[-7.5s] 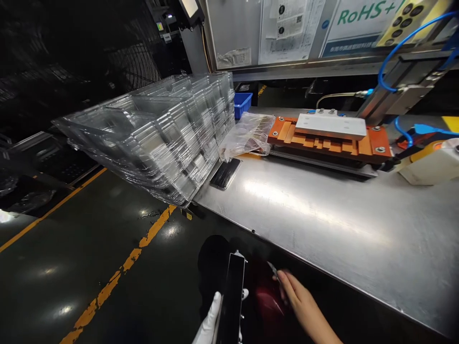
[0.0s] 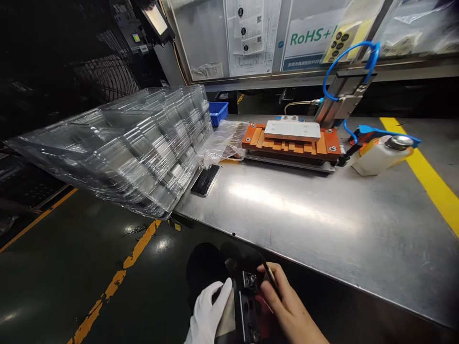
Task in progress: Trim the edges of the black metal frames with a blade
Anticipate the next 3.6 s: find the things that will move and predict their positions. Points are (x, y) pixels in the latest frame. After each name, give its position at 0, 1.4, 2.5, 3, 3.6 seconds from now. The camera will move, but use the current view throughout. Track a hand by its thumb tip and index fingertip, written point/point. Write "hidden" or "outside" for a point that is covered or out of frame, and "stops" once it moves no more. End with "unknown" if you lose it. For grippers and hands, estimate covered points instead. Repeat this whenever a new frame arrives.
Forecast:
black rectangular frame with window: (234, 313) (228, 303) (207, 294) (207, 297) (210, 301)
slim metal trimming blade: (273, 279) (265, 309) (262, 322) (277, 301) (275, 294)
left hand: (214, 314)/(227, 280) (219, 310)/(220, 273) (200, 292)/(228, 268) (200, 305)/(230, 273) (202, 320)/(235, 285)
right hand: (264, 283)/(258, 278) (251, 326)/(265, 330) (257, 297)/(242, 316) (263, 306)/(255, 283) (265, 304)/(254, 282)

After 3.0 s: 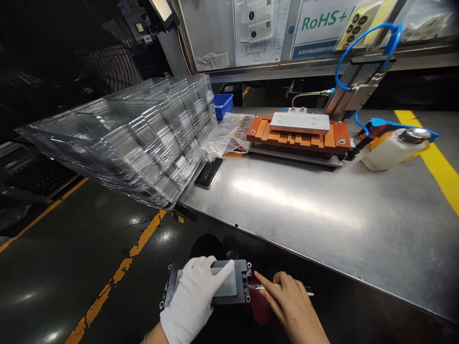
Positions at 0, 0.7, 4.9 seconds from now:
slim metal trimming blade: (276, 290) (275, 283) (254, 283)
left hand: (202, 291)/(231, 262) (203, 304)/(236, 274) unknown
right hand: (262, 294)/(255, 272) (264, 292)/(254, 271) (240, 300)/(254, 293)

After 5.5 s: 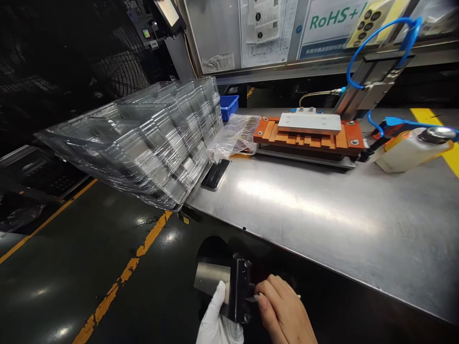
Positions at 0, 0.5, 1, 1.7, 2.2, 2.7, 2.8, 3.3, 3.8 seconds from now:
black rectangular frame with window: hidden (216, 280) (216, 280) (193, 281) (189, 293) (194, 281) (195, 281) (197, 277) (206, 269)
slim metal trimming blade: (267, 299) (264, 296) (259, 302) hidden hidden (284, 292) (293, 289) (291, 286) (288, 284)
right hand: (259, 297)/(259, 303) (261, 307)/(256, 309) (244, 314)/(264, 316) unknown

